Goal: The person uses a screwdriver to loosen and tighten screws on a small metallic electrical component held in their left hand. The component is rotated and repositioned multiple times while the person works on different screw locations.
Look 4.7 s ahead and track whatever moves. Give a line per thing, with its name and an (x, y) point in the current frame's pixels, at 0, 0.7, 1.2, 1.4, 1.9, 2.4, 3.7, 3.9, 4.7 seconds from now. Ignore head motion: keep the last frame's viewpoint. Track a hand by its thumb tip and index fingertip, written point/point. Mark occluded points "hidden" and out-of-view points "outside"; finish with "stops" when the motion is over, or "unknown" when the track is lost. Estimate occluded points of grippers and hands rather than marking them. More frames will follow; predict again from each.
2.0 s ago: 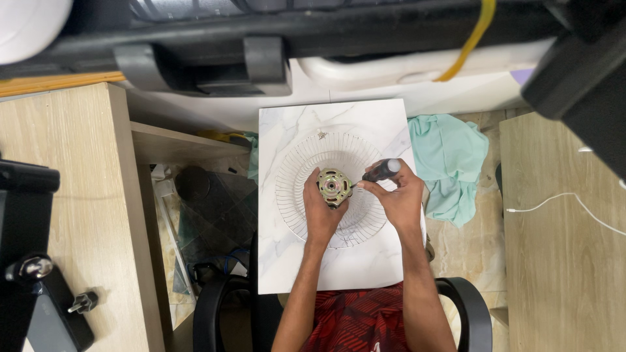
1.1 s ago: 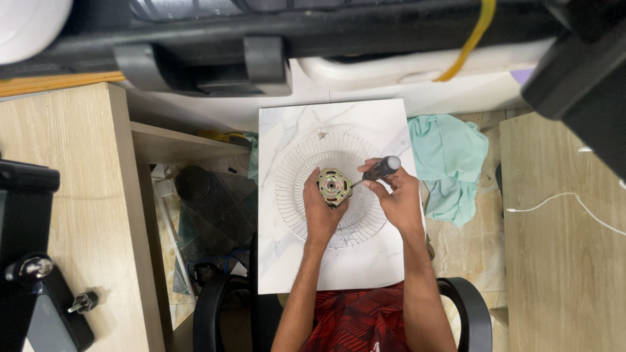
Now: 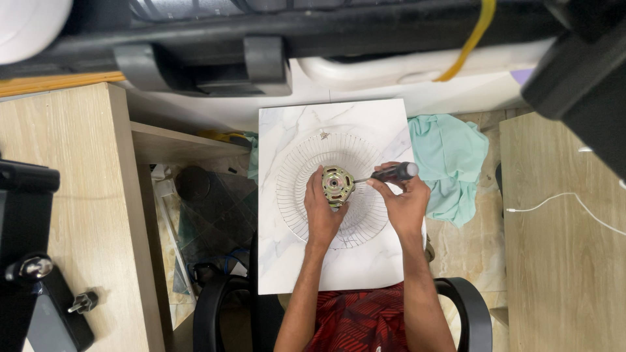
black and red screwdriver: (383, 175) (368, 187) (363, 187) (363, 187) (363, 188) (354, 191) (369, 191) (372, 189) (362, 177)
right hand: (372, 180)/(384, 166) (354, 197)/(358, 184) (350, 199)/(355, 185) (348, 199)/(354, 183) (347, 201)/(356, 179) (345, 204)/(347, 189) (346, 193)/(356, 194) (349, 190)/(361, 186) (347, 189)/(355, 171)

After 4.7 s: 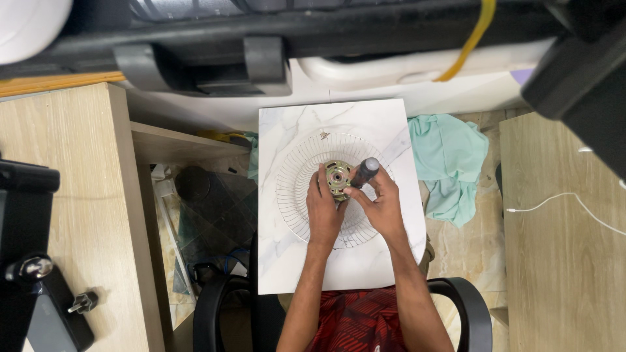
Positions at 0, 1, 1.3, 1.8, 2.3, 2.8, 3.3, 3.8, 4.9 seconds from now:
small metal fan motor: (338, 180) (338, 179) (339, 180) (341, 180) (343, 181) (352, 184) (346, 192) (334, 193) (327, 190)
black and red screwdriver: (360, 177) (352, 180) (369, 181) (372, 179) (358, 177) (378, 171) (375, 185) (368, 188) (382, 184)
left hand: (348, 200)/(321, 166) (349, 200)/(322, 166) (351, 199)/(323, 166) (350, 199)/(324, 165) (353, 207)/(324, 167) (358, 209)/(330, 168) (356, 212)/(333, 176) (342, 215)/(321, 176) (320, 202)/(315, 175)
right hand: (345, 189)/(353, 171) (339, 191)/(352, 181) (346, 188)/(353, 176) (352, 186)/(372, 181) (334, 193)/(357, 167) (351, 183)/(374, 178) (353, 191)/(368, 193) (357, 188)/(363, 196) (385, 170)/(377, 178)

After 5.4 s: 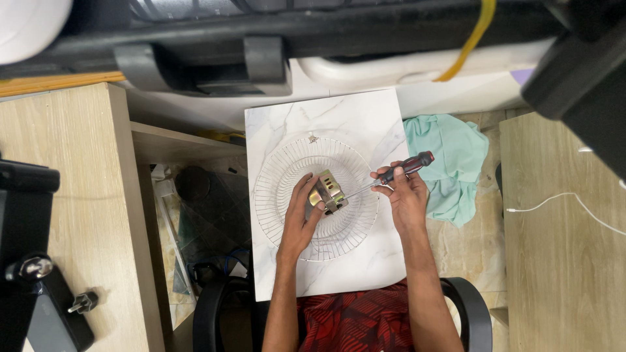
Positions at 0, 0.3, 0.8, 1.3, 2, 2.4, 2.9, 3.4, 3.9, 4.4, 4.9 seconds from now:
right hand: (398, 168)/(392, 165) (395, 170)/(388, 166) (388, 175)/(386, 166) (391, 176)/(388, 165) (393, 176)/(394, 152) (391, 172)/(395, 160) (393, 179)/(394, 156) (392, 179)/(395, 159) (388, 176)/(390, 157) (386, 172)/(386, 158) (397, 174)/(393, 157)

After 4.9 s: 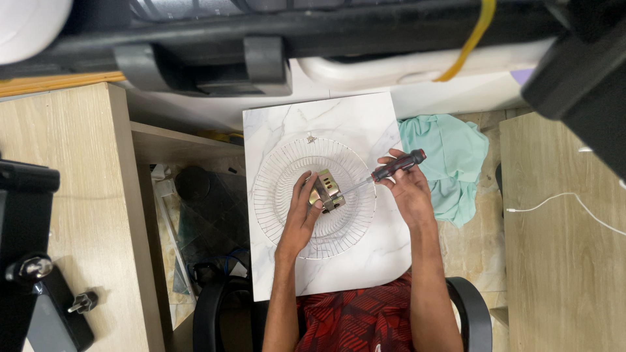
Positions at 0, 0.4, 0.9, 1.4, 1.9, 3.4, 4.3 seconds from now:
black and red screwdriver: (379, 174) (381, 179) (374, 200) (374, 195) (375, 196) (375, 196) (374, 187)
left hand: (320, 199)/(317, 174) (319, 199)/(303, 173) (306, 195)/(302, 173) (311, 201)/(299, 175) (312, 202)/(299, 175) (313, 204)/(300, 176) (333, 190)/(305, 170)
right hand: (397, 173)/(393, 156) (398, 176)/(414, 154) (392, 214)/(396, 194) (400, 204)/(400, 187) (401, 203)/(400, 187) (400, 200)/(399, 185) (401, 172)/(401, 173)

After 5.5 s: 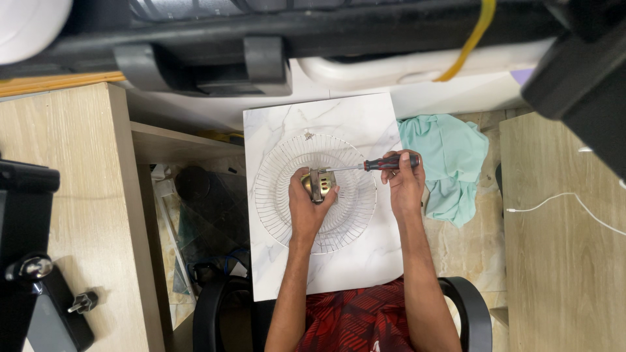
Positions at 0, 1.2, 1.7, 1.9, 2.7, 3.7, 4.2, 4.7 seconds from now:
right hand: (407, 154)/(400, 154) (398, 161)/(395, 155) (395, 169)/(402, 150) (406, 160)/(402, 148) (398, 166)/(402, 155) (392, 169)/(395, 154) (391, 166)/(395, 152) (394, 163)/(394, 152)

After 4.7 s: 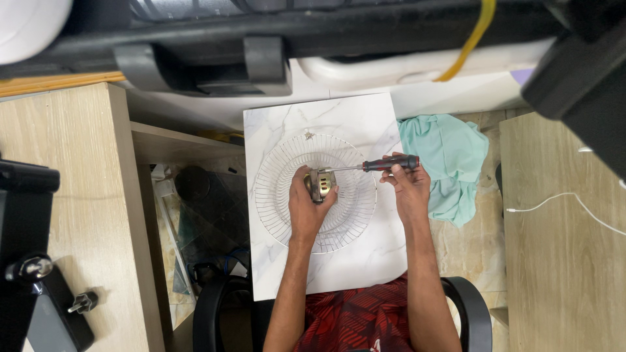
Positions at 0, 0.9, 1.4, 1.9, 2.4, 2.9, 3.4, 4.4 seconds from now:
right hand: (393, 163)/(394, 152) (393, 160)/(396, 142) (388, 160)/(391, 149) (385, 158)/(393, 155) (385, 162)/(393, 149) (387, 165)/(392, 148) (385, 165)/(389, 147) (382, 155)/(386, 153)

